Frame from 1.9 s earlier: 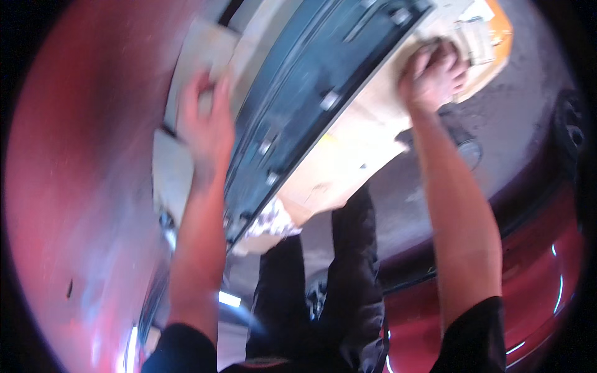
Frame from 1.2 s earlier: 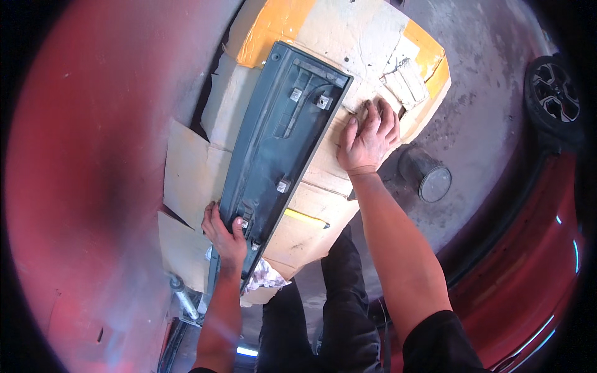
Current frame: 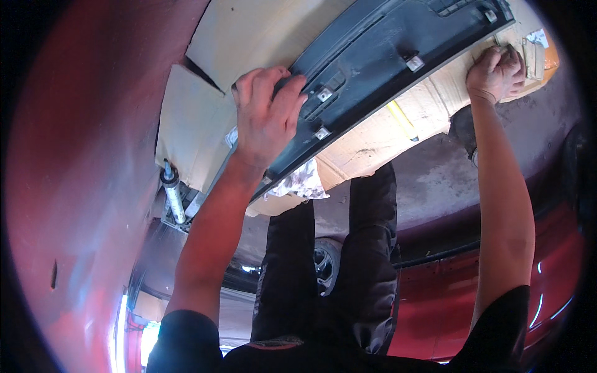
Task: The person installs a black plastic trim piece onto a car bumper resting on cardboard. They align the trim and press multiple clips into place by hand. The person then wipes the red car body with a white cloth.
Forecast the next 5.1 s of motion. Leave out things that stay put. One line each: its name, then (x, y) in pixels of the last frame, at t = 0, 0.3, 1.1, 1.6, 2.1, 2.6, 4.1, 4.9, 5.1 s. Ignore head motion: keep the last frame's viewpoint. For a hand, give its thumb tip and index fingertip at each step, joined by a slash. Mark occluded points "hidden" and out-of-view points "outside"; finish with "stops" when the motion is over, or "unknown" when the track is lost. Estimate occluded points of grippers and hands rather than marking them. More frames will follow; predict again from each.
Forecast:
long black plastic trim panel: (359, 65) (309, 114) (309, 114) (309, 114) (301, 113) (303, 112) (299, 113) (300, 122) (299, 124)
left hand: (299, 97)/(299, 80) (220, 108)/(206, 98) (250, 180)/(246, 180) (334, 115)/(313, 111) (342, 99)/(316, 106) (341, 75)/(315, 106) (316, 101)/(332, 79) (332, 79)/(333, 74) (336, 79)/(332, 74)
right hand: (491, 45)/(511, 46) (495, 43)/(515, 48) (499, 40)/(518, 48) (493, 46)/(510, 47) (487, 48)/(508, 49) (488, 50)/(508, 53) (340, 125)/(370, 88) (330, 93)/(350, 70) (332, 92)/(350, 72)

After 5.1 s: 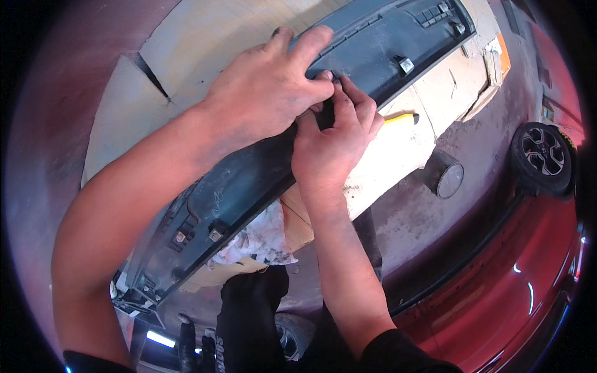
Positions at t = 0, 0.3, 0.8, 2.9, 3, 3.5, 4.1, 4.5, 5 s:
long black plastic trim panel: (252, 168) (250, 164) (243, 160) (261, 138) (261, 137) (344, 38) (381, 48) (365, 45) (365, 43)
left hand: (317, 87)/(311, 84) (313, 87)/(315, 78) (220, 111)/(232, 65) (300, 110)/(308, 82) (309, 107)/(315, 77) (426, 11)/outside (431, 37)/(443, 1) (424, 15)/(438, 5) (422, 15)/(433, 8)
right hand: (307, 110)/(331, 85) (309, 109)/(333, 83) (298, 127)/(332, 93) (440, 40)/(452, 30) (441, 33)/(450, 24) (421, 31)/(449, 16) (453, 65)/(443, 68) (410, 25)/(448, 12) (409, 26)/(437, 15)

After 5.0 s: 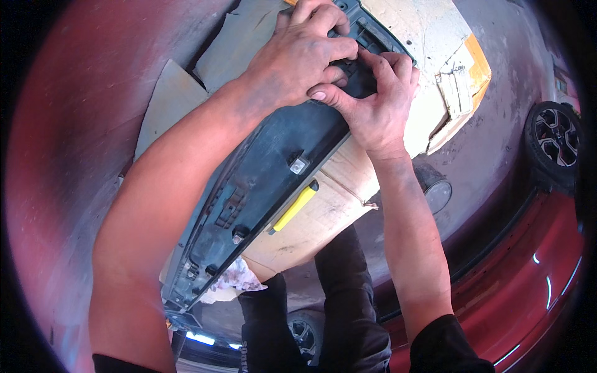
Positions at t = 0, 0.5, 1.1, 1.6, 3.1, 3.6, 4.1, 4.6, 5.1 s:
long black plastic trim panel: (238, 185) (230, 196) (228, 197) (227, 198) hidden hidden (249, 196) (231, 229) (224, 228)
left hand: (336, 66)/(348, 50) (312, 40)/(252, 15) (346, 47)/(330, 85) (337, 67)/(307, 123) unknown
right hand: (310, 103)/(360, 53) (349, 89)/(376, 41) (359, 83)/(382, 32) (351, 62)/(360, 24) unknown

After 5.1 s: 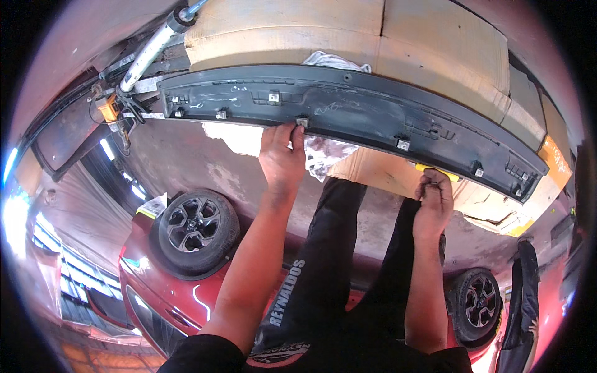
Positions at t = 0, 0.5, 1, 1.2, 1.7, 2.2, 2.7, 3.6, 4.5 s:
left hand: (298, 129)/(292, 126) (296, 133)/(289, 125) (307, 127)/(303, 125) (301, 127)/(296, 124) (302, 125)/(295, 121) (309, 132)/(297, 121) (242, 127)/(228, 120) (288, 184)/(277, 172) (236, 178)/(232, 171)
right hand: (432, 185)/(427, 174) (430, 184)/(424, 172) (422, 177)/(419, 167) (406, 166)/(419, 157) (400, 153)/(407, 144) (410, 144)/(410, 146) (417, 143)/(418, 146) (422, 138)/(422, 139) (407, 189)/(410, 178)

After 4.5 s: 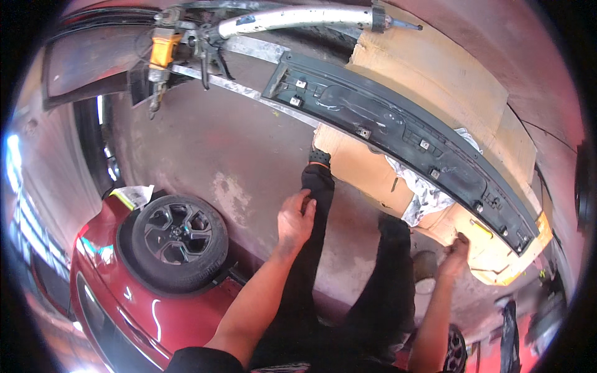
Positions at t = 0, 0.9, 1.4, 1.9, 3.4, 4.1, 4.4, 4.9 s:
long black plastic trim panel: (448, 163) (448, 163) (448, 163) (448, 163) (448, 166) (450, 164) (464, 178) (438, 144)
left hand: (311, 201)/(306, 192) (284, 197)/(284, 186) (308, 199)/(310, 186) (437, 212)/(443, 205) (473, 201)/(458, 183) (454, 189)/(452, 173) (444, 188)/(448, 183) (294, 85)/(261, 78)
right hand: (458, 240)/(457, 232) (413, 155)/(422, 150) (354, 226)/(361, 216) (461, 235)/(469, 231) (452, 189)/(470, 198) (442, 193)/(469, 206) (445, 225)/(451, 221) (310, 103)/(329, 75)

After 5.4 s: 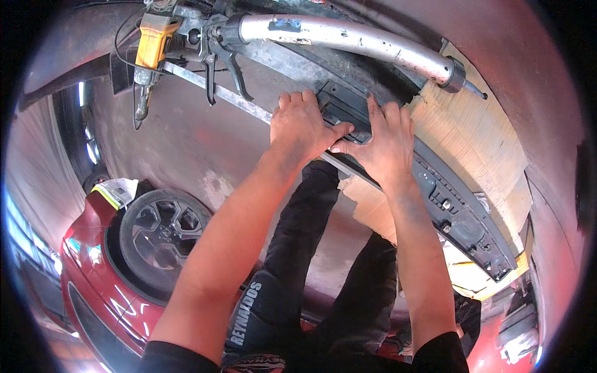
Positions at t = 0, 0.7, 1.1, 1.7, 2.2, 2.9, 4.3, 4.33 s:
long black plastic trim panel: (452, 207) (455, 211) (454, 210) (453, 211) (435, 203) (432, 205) (456, 210) (455, 210)
left hand: (350, 130)/(306, 105) (344, 126)/(308, 102) (322, 111)/(300, 94) (344, 127)/(301, 95) (345, 122)/(312, 94) (328, 121)/(307, 99) (324, 120)/(321, 121) (325, 119)/(321, 121)
right hand: (341, 147)/(370, 100) (334, 139)/(366, 98) (352, 138)/(364, 97) (346, 141)/(358, 96) (345, 131)/(329, 93) (337, 128)/(335, 101) (425, 134)/(433, 135) (424, 133)/(432, 134)

